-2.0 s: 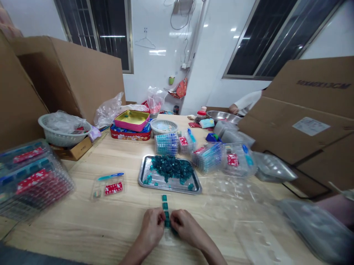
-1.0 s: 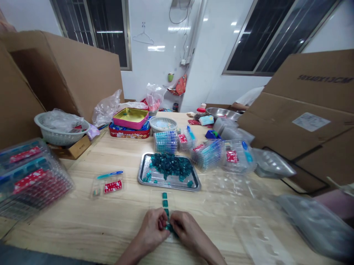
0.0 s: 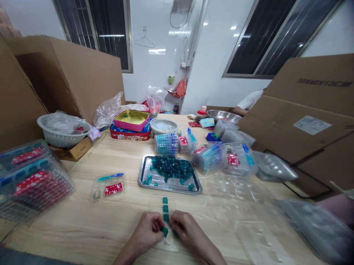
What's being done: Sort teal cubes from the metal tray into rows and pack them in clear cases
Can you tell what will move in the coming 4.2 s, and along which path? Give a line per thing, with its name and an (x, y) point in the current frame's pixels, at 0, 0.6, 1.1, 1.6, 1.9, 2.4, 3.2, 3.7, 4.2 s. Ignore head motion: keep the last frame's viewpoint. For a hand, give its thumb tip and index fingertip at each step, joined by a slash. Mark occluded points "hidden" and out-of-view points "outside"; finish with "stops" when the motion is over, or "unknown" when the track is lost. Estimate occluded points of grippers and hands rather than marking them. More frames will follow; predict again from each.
teal cube: (165, 231) (162, 226) (159, 225) (170, 225) (170, 225) (172, 226) (168, 219) hidden hidden
teal cube: hidden hidden (169, 192) (176, 233) (174, 233) (178, 233) (171, 224) (170, 227) (170, 232)
left hand: (160, 236)/(165, 230) (158, 233)/(161, 225) (161, 224)/(157, 219) (167, 225)/(167, 220) (164, 225)/(169, 225) (166, 225)/(173, 227) (168, 227)/(169, 224) (175, 235)/(170, 226) (175, 239)/(168, 230)
right hand: (174, 226)/(172, 232) (178, 222)/(173, 224) (165, 188)/(166, 190) (172, 225)/(172, 226) (174, 224)/(175, 228) (179, 223)/(176, 227) (172, 221)/(172, 218) (171, 227)/(172, 227) (172, 232)/(173, 231)

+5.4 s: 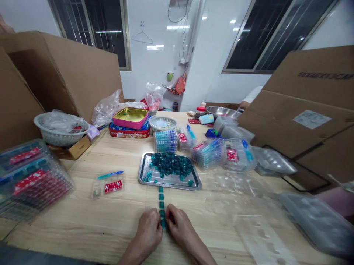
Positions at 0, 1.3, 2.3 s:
clear blister cover with row of teal cubes: (162, 207) (118, 197) (74, 173)
clear case with red dice and blue pen: (108, 185) (108, 185) (76, 176)
teal cube: (162, 213) (110, 199) (64, 176)
teal cube: (163, 223) (102, 202) (54, 181)
left hand: (156, 222)/(161, 225) (98, 205)/(101, 197) (39, 192)/(37, 181)
right hand: (170, 219)/(167, 220) (134, 191)/(135, 191) (92, 164)/(94, 156)

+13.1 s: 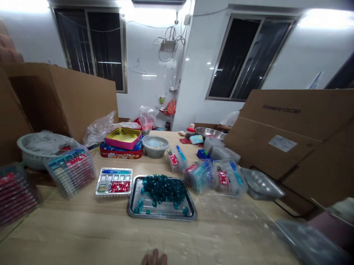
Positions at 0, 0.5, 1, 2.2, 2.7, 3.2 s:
clear blister cover: hidden hidden (151, 257) (151, 257) (151, 257) outside
teal cube: (186, 211) (186, 211) (178, 217) (153, 244) (153, 236) (152, 236)

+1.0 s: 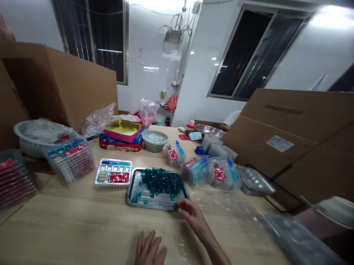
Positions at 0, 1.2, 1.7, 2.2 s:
clear blister cover: (152, 237) (152, 237) (152, 237) (149, 253)
teal cube: (175, 207) (150, 230) (150, 223) (150, 223)
left hand: outside/(166, 246) outside/(152, 251) outside/(152, 243) (149, 233)/(149, 231)
right hand: (178, 209)/(177, 207) (156, 229)/(153, 235) (172, 198)/(168, 200) (160, 218)/(159, 218)

